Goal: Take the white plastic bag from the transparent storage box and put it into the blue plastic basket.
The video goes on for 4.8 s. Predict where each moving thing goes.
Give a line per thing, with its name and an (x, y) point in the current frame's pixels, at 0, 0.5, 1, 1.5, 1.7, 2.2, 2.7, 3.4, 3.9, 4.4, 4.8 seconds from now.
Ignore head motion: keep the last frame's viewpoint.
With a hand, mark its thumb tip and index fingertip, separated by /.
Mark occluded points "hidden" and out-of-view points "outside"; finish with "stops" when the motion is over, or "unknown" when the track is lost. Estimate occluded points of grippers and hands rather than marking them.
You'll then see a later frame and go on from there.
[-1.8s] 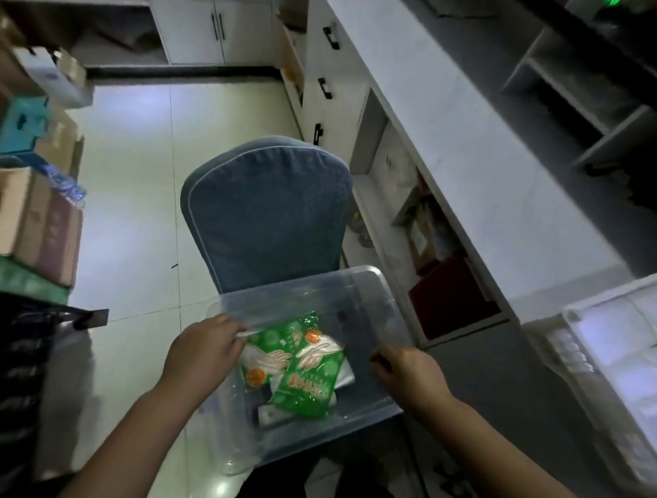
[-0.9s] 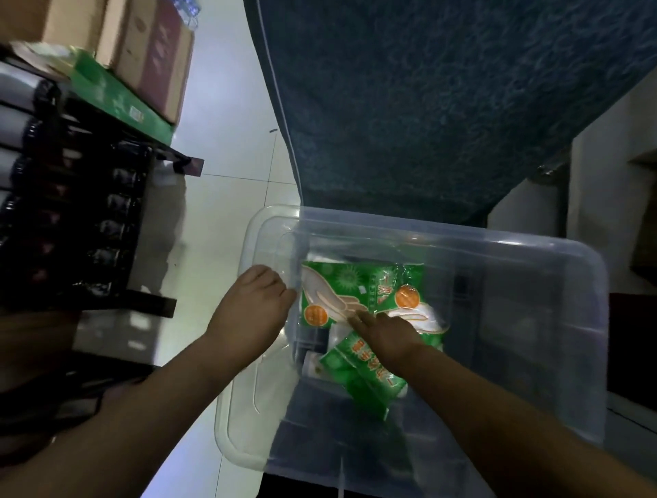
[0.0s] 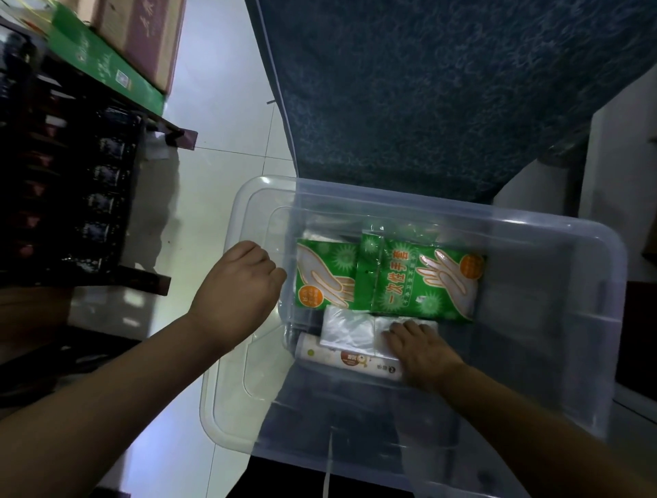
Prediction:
folded white plastic bag bundle: (368, 335) (369, 330) (365, 310) (265, 286) (271, 302) (237, 233) (229, 194) hidden hidden hidden hidden
small white plastic bag bundle: (323, 237) (323, 237) (323, 237) (323, 237) (323, 237) (317, 250) (291, 223) hidden hidden hidden hidden
green disposable glove packet: (423, 280) (423, 280) (423, 280) (423, 276) (417, 292) (410, 305) (410, 305) (410, 305) (410, 305) hidden hidden
left hand: (258, 278)/(261, 288) (264, 283)/(258, 294) (327, 330)/(340, 302) (235, 283)/(229, 283) (240, 317)/(225, 316) (201, 263)/(185, 277) (188, 229)/(173, 244) unknown
right hand: (414, 392)/(399, 355) (417, 359)/(410, 349) (386, 317)/(383, 316) (359, 277)/(350, 244) (364, 316)/(364, 292) (346, 271)/(347, 243) (331, 244)/(340, 235) unknown

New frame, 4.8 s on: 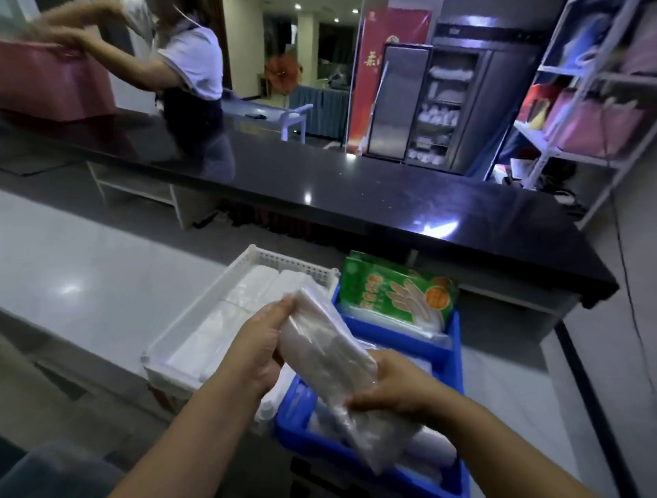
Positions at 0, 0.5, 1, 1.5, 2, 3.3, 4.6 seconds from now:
folded white plastic bag bundle: (344, 375) (447, 346) (428, 313) (374, 324) (366, 342) (383, 342) (372, 354)
left hand: (296, 295)/(306, 302) (365, 335)/(365, 341) (365, 362)/(364, 341) (361, 357)/(360, 355) (358, 355)/(357, 354) (340, 373)/(344, 346) (270, 387)/(277, 364)
right hand: (345, 403)/(342, 378) (461, 367)/(454, 350) (440, 328)/(445, 321) (398, 331)/(398, 322) (393, 352)/(385, 343) (403, 362)/(407, 345) (367, 341)/(371, 342)

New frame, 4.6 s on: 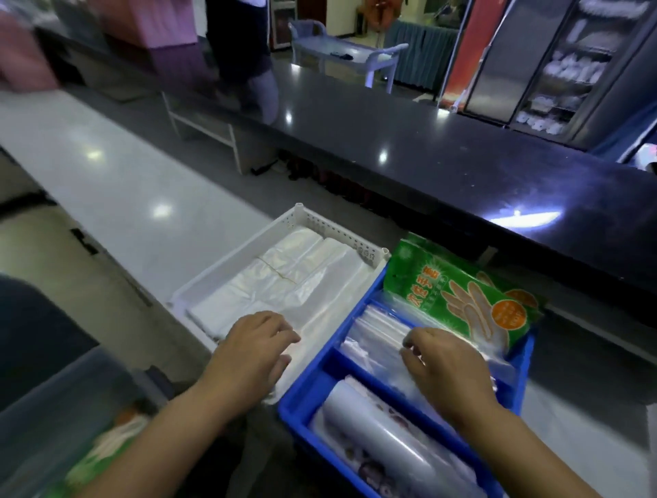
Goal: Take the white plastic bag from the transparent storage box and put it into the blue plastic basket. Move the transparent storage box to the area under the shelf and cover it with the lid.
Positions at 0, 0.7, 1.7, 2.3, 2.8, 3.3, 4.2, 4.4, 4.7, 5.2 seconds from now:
transparent storage box: (77, 436) (77, 436) outside outside outside outside outside outside outside outside
left hand: (283, 371)/(295, 348) outside outside outside outside outside outside outside outside outside
right hand: (405, 353)/(410, 355) outside outside outside outside unknown

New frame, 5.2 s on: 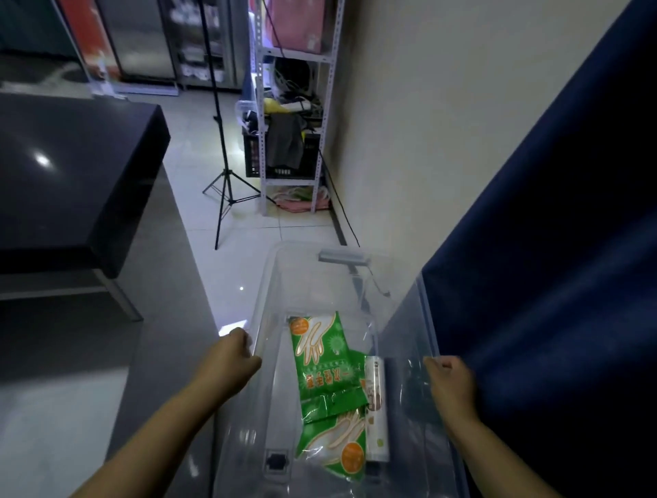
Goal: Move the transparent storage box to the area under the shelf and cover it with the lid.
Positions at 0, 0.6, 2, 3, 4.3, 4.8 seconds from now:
transparent storage box: (341, 382) (298, 238) (204, 128) (88, 83) (128, 45) (153, 45)
left hand: (254, 356)/(248, 351) (234, 227)/(233, 224) (155, 125)/(154, 125) (38, 77)/(31, 78) (98, 33)/(95, 34) (134, 37)/(133, 36)
right hand: (425, 362)/(427, 370) (352, 214)/(355, 220) (232, 113)/(234, 114) (114, 71)/(118, 71) (156, 43)/(157, 45) (177, 46)/(176, 46)

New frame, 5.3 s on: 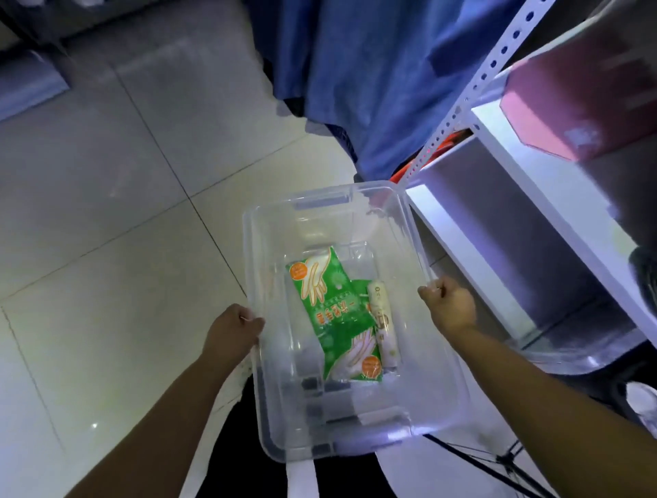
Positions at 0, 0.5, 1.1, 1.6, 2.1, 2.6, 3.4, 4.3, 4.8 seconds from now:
transparent storage box: (347, 320) (349, 277) (352, 273) (352, 273) (352, 273) (352, 273) (352, 273) (378, 279) (379, 282)
transparent box lid: (580, 339) (580, 339) (580, 339) (580, 339) (553, 335) (422, 288) (349, 271) (379, 276) (377, 279)
left hand: (261, 319)/(253, 322) (301, 290)/(297, 290) (318, 278)/(311, 270) (396, 276)/(402, 272) (378, 304)/(380, 304) (405, 261)/(392, 247) (309, 279)/(301, 278) (340, 292)/(334, 264) (344, 298)/(347, 272)
right hand: (421, 287)/(428, 293) (397, 266)/(400, 267) (413, 273)/(416, 269) (583, 344)/(575, 340) (581, 321)/(583, 331) (387, 328)/(404, 325) (380, 344)/(388, 345) (419, 334)/(426, 339) (417, 335)/(418, 347)

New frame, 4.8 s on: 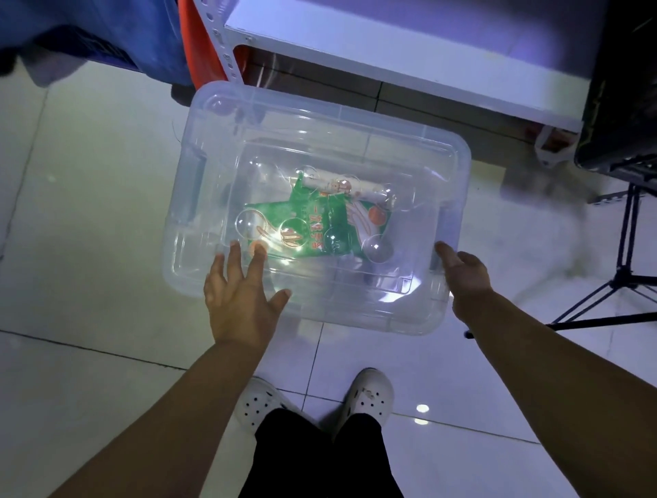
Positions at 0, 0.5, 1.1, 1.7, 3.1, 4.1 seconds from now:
transparent storage box: (318, 214) (320, 213) (318, 212) (324, 218) outside outside
transparent box lid: (318, 207) (326, 214) (333, 219) (331, 223) (464, 138) outside
left hand: (287, 287)/(258, 244) (255, 266)/(222, 230) (197, 188)/(172, 193) (183, 187)/(165, 184) outside outside
right hand: (436, 241)/(446, 253) (439, 243)/(445, 254) (440, 237)/(455, 235) (449, 239)/(453, 249) outside outside

